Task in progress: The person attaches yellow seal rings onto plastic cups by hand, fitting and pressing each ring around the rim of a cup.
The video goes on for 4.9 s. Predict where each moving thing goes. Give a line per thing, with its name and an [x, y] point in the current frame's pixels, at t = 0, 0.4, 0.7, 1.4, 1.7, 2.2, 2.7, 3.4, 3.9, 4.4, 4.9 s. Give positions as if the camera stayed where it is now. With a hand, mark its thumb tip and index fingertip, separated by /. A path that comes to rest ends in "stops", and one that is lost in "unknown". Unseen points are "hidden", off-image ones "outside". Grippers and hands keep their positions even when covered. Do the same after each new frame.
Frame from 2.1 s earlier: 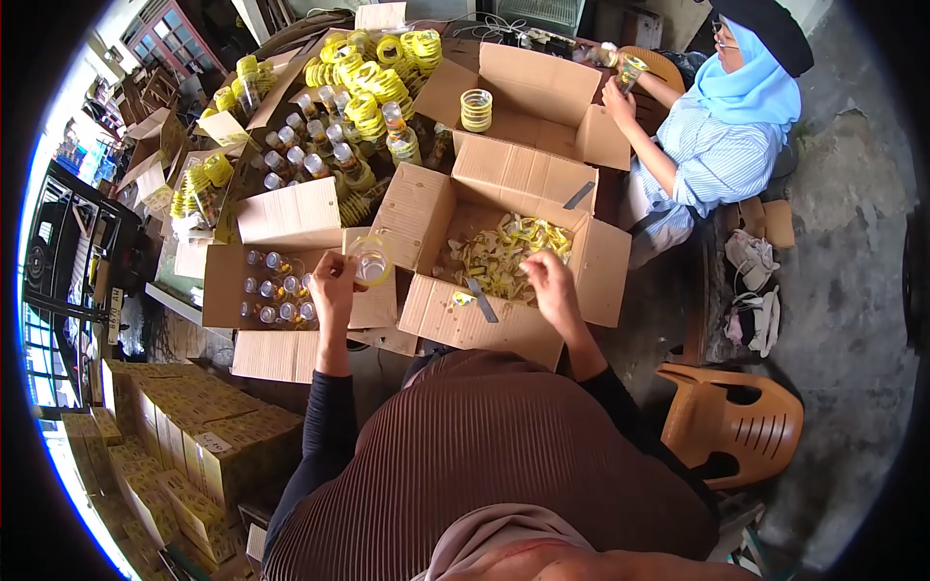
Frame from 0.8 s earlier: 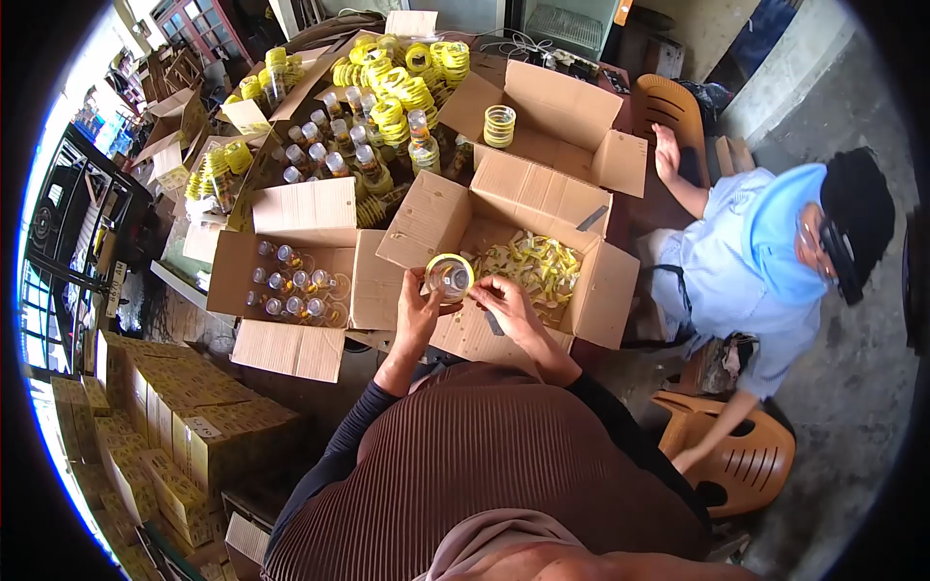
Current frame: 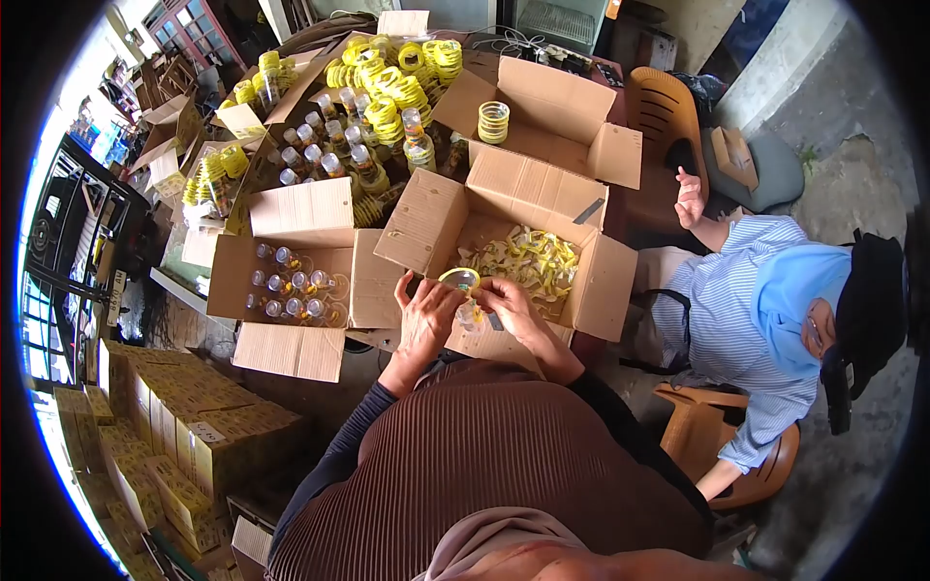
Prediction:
clear plastic cup with yellow rim: [464, 296] [460, 321] [461, 320] [465, 307] [463, 311] [466, 304] [477, 299] [450, 302] [441, 262] [471, 267] [484, 274]
flat gray metal blade: [493, 315] [493, 315] [493, 315] [493, 315] [493, 315] [493, 315] [491, 312] [489, 308] [506, 287] [500, 259] [507, 274]
left hand: [457, 298]/[462, 291] [453, 296]/[455, 294] [446, 290]/[445, 288] [467, 284]/[467, 278] [468, 289]/[469, 282] [470, 295]/[476, 288] [454, 272]/[451, 271] [417, 273]/[425, 272] [442, 282]/[444, 273] [479, 276]/[477, 266] [492, 282]/[490, 276]
right hand: [475, 288]/[473, 292] [496, 276]/[500, 275] [500, 271]/[498, 265] [498, 275]/[499, 272] [490, 282]/[488, 277] [492, 293]/[492, 286] [533, 269]/[538, 266] [481, 291]/[489, 290] [517, 290]/[516, 276] [514, 275]/[519, 269] [515, 279]/[521, 273]

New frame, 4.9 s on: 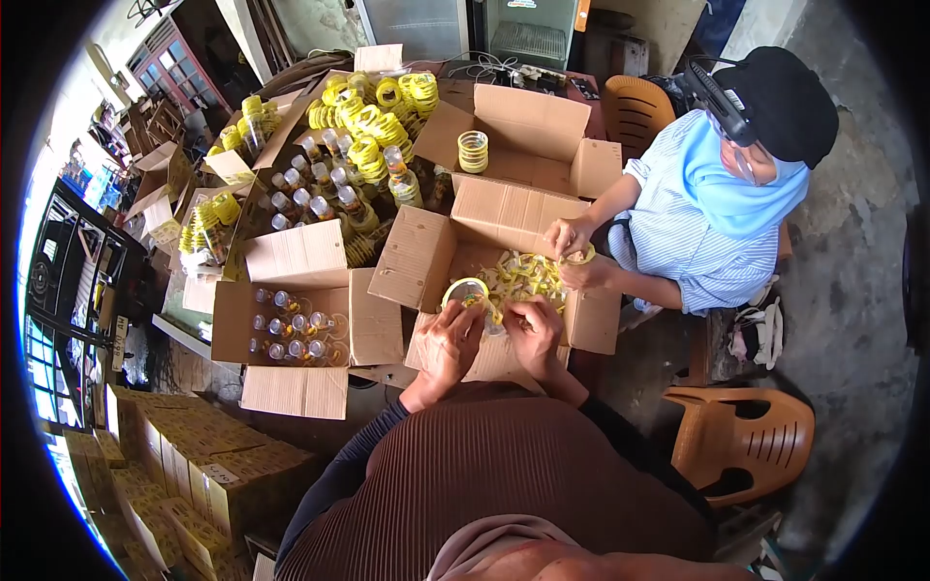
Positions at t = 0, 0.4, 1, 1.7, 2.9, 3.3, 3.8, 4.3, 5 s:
clear plastic cup with yellow rim: [474, 305] [473, 306] [479, 308] [483, 309] [422, 311] [427, 315] [419, 308] [421, 313] [425, 319]
flat gray metal blade: [496, 302] hidden hidden [498, 281] [488, 328] [482, 341] hidden hidden [472, 349]
left hand: [482, 311]/[479, 306] [482, 311]/[478, 307] [487, 310]/[480, 307] [482, 310]/[477, 308] [414, 307]/[408, 309] stops
right hand: [505, 306]/[509, 300] [499, 313]/[502, 309] [502, 308]/[507, 307] [514, 301]/[512, 297] [489, 333]/[497, 327] [487, 343]/[489, 334] [446, 318]/[413, 276] [459, 472]/[402, 431] [502, 333]/[491, 305]

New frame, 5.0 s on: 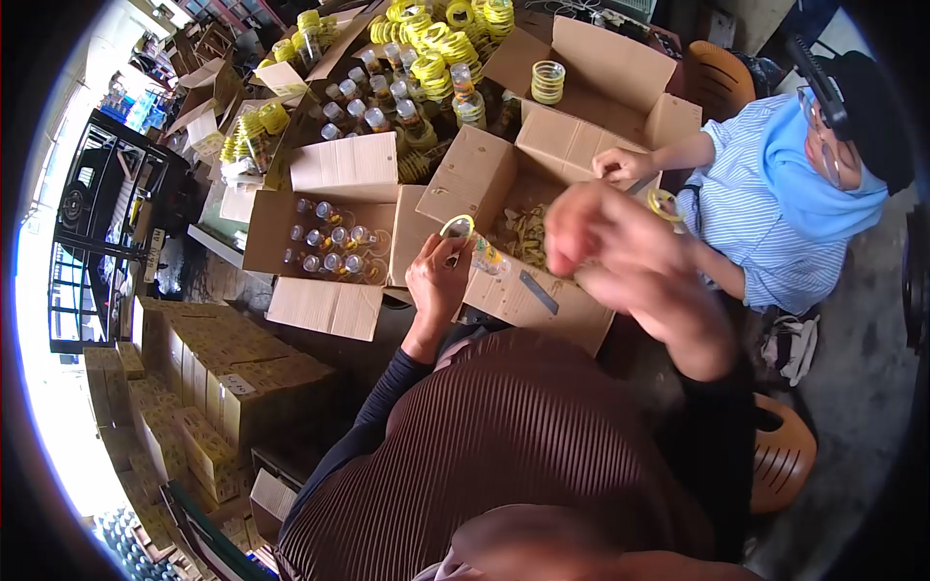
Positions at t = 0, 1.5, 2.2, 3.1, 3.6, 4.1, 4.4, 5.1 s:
clear plastic cup with yellow rim: [475, 247] [511, 276] [498, 238] [525, 257] [522, 253] [526, 245] [537, 251] [533, 240]
flat gray metal blade: [539, 292] [555, 280] [535, 259] hidden hidden hidden hidden hidden
left hand: [471, 240]/[462, 242] [492, 247]/[494, 246] [504, 247]/[501, 241] [535, 259]/[531, 250] [532, 258]/[529, 250] [527, 255]/[528, 248] [534, 270]/[539, 261] [519, 262]/[530, 254]
right hand: [580, 279]/[572, 242] [565, 289]/[567, 277] [549, 273]/[549, 264] [551, 262]/[554, 249] [549, 260]/[552, 249] [558, 262]/[563, 258] [565, 256]/[567, 252] [593, 261]/[594, 254]

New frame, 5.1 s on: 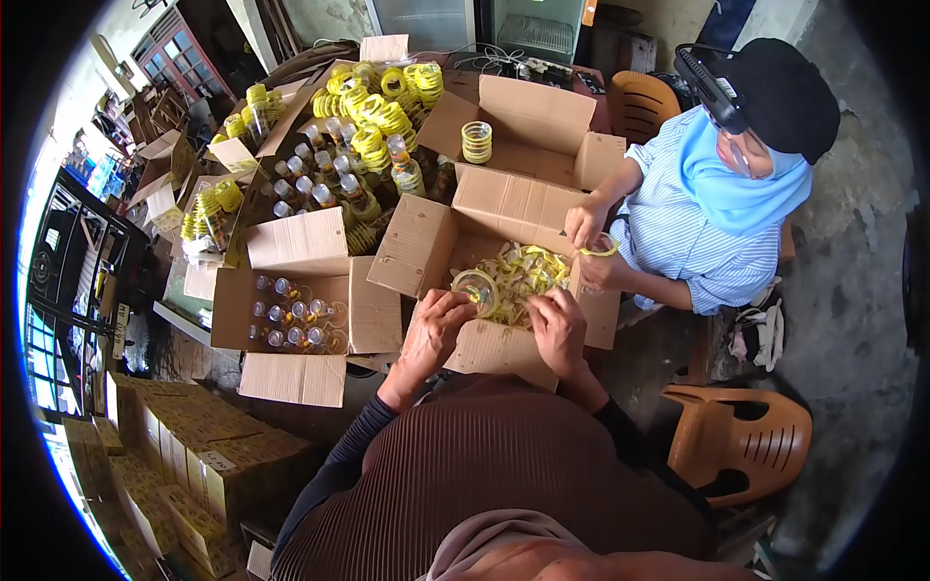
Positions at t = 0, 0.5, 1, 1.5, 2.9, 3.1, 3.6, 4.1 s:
clear plastic cup with yellow rim: [474, 293] [467, 309] [482, 324] [450, 283] [447, 294] [453, 291] [467, 306] [480, 316]
flat gray metal blade: hidden [506, 288] [501, 295] hidden hidden hidden [500, 341] [500, 341]
left hand: [464, 315]/[472, 307] [471, 318]/[462, 315] [464, 310]/[462, 303] [464, 306]/[464, 303] [471, 317]/[472, 310] [472, 317]/[472, 310] [454, 300]/[446, 296] [463, 303]/[457, 302]
right hand: [533, 303]/[532, 297] [523, 305]/[526, 300] [516, 310]/[519, 304] [505, 322]/[507, 317] [502, 324]/[507, 321] [506, 321]/[512, 319] [506, 316]/[512, 304] [497, 287]/[493, 287]

